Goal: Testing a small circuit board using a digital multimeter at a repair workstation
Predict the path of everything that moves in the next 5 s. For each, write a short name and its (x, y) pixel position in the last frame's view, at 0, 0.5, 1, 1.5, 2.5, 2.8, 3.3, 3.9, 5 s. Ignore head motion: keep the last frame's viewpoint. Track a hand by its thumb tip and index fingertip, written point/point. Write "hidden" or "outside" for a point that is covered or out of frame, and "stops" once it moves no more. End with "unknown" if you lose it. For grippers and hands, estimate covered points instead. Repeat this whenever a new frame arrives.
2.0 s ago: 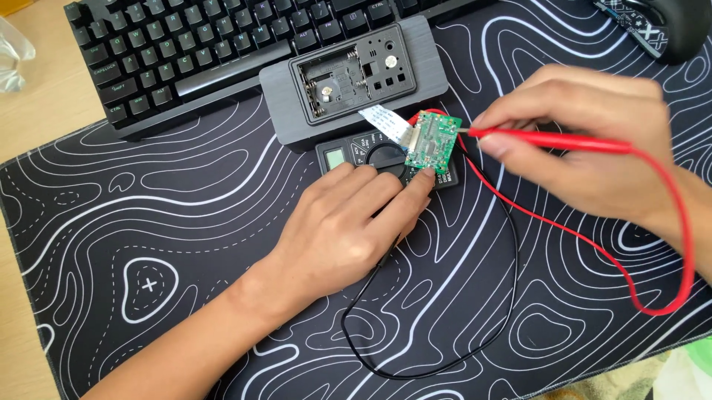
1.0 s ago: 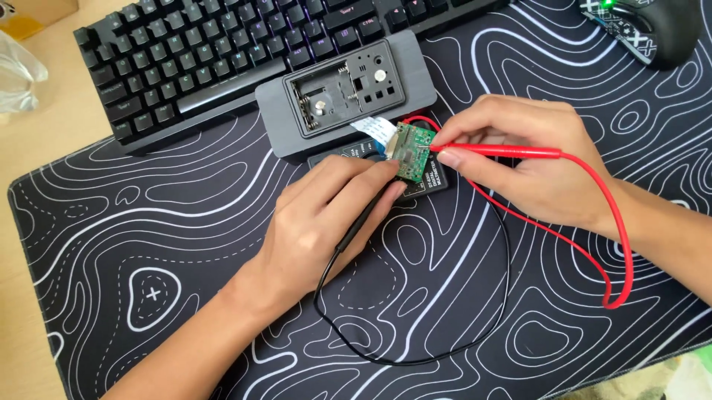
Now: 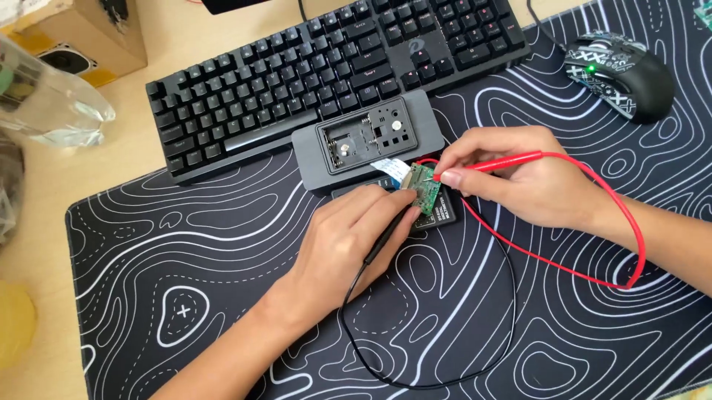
red multimeter probe: (487, 166) (487, 189) (488, 189) (485, 187) (489, 182) (489, 180) stops
black multimeter probe: (388, 231) (386, 230) (379, 231) (382, 227) (382, 233) (381, 233) (380, 230) (379, 232) (374, 232)
right hand: (447, 178)/(438, 176) (444, 200)/(436, 191) (444, 198)/(436, 193) (444, 197)/(435, 193) (446, 189)/(442, 187) (446, 187)/(442, 186) (444, 184)/(444, 186) stops

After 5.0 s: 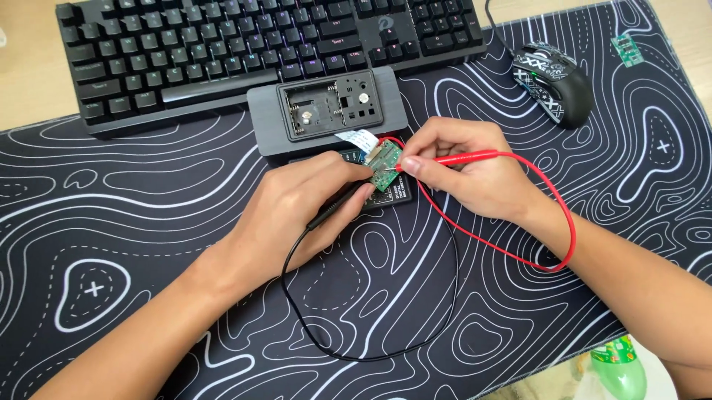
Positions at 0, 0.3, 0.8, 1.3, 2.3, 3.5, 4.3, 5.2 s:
left hand: (371, 193)/(372, 178) (372, 189)/(375, 173) (372, 192)/(373, 183) (370, 192)/(374, 180) (368, 189)/(369, 183) (370, 189)/(361, 192) (372, 184)/(373, 181) (370, 186)/(373, 184)

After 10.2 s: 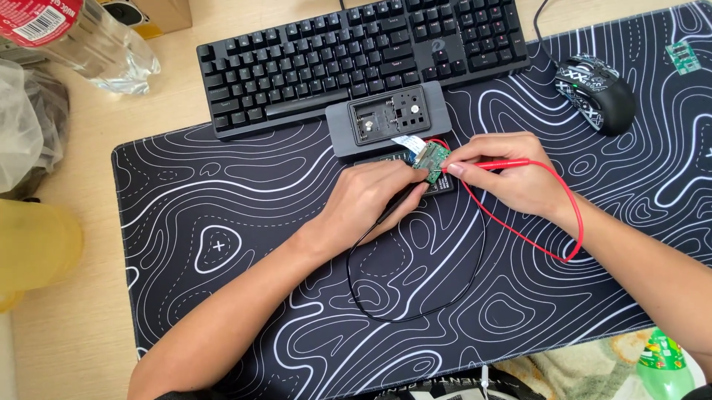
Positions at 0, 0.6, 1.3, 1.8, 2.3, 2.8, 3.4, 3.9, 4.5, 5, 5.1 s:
right hand: (451, 166)/(444, 166) (454, 154)/(445, 151) (455, 154)/(446, 151) (455, 154)/(444, 150) (452, 168)/(442, 165) (453, 170)/(445, 170) (457, 167)/(451, 171) (459, 172)/(454, 177) (458, 170)/(455, 176) (457, 168)/(453, 171) (458, 166)/(453, 169)

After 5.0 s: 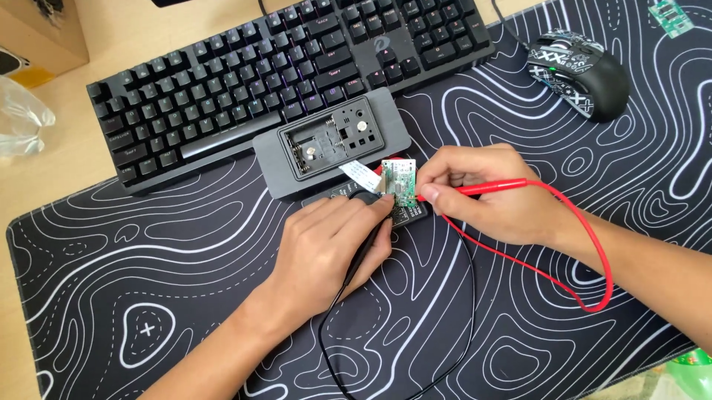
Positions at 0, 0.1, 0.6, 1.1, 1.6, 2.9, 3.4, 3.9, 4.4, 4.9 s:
red multimeter probe: (471, 190) (473, 187) (478, 177) (482, 189) (474, 163) (452, 166) (449, 166) (444, 168) (444, 161) (453, 165)
black multimeter probe: (364, 247) (364, 249) (363, 250) (361, 254) (362, 249) (373, 254) (364, 209) (352, 202) (374, 166) (369, 170)
green circuit board with white ribbon cable: (399, 182) (398, 183) (397, 183) (395, 188) (387, 195) hidden (374, 194) (381, 203) (392, 204) (393, 202)
left hand: (390, 218)/(388, 207) (390, 218)/(388, 207) (390, 216)/(388, 210) (385, 210)/(378, 213) (383, 208)/(380, 208) (371, 219)/(350, 247) (379, 197)/(374, 198) (369, 206)/(358, 233) (400, 188)/(361, 204) (400, 189)/(383, 193)
right hand: (424, 191)/(421, 195) (425, 190)/(420, 192) (430, 173)/(428, 179) (425, 181)/(424, 182) (421, 165)/(421, 170) (419, 182)/(418, 182) (416, 183)/(413, 183) (412, 184)/(412, 187) (414, 174)/(416, 179) (421, 176)/(421, 177)

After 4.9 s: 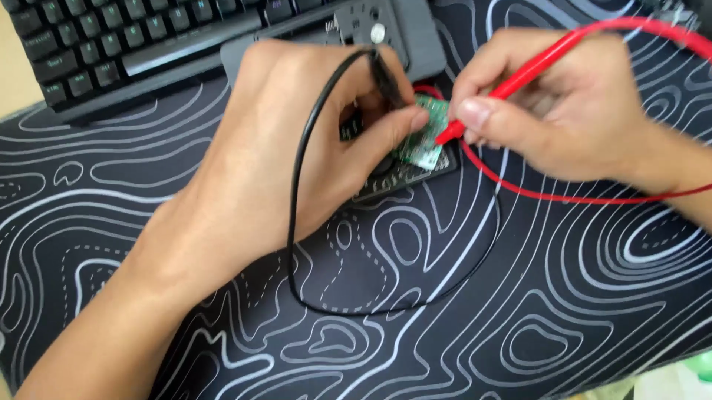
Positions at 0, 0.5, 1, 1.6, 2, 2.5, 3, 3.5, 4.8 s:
red multimeter probe: (506, 88) (556, 76) (515, 72) (521, 76) (529, 81) (511, 86) (533, 66) (513, 97) (501, 113)
black multimeter probe: (388, 84) (393, 80) (391, 74) (382, 72) (374, 70) (365, 73) (354, 61) (337, 55) (383, 142)
left hand: (432, 116)/(407, 122) (426, 120)/(378, 135) (443, 115)/(409, 117) (437, 109)/(405, 111) (428, 111)/(326, 143) (406, 113)/(377, 118) (374, 106)/(358, 105) (370, 121)/(356, 121) (418, 135)/(403, 162)
right hand: (458, 103)/(456, 107) (498, 74)/(486, 87) (455, 81)/(462, 89) (465, 78)/(465, 94) (468, 82)/(472, 94) (460, 87)/(461, 100) (478, 69)/(478, 80) (460, 98)/(459, 97) (448, 115)/(447, 98)

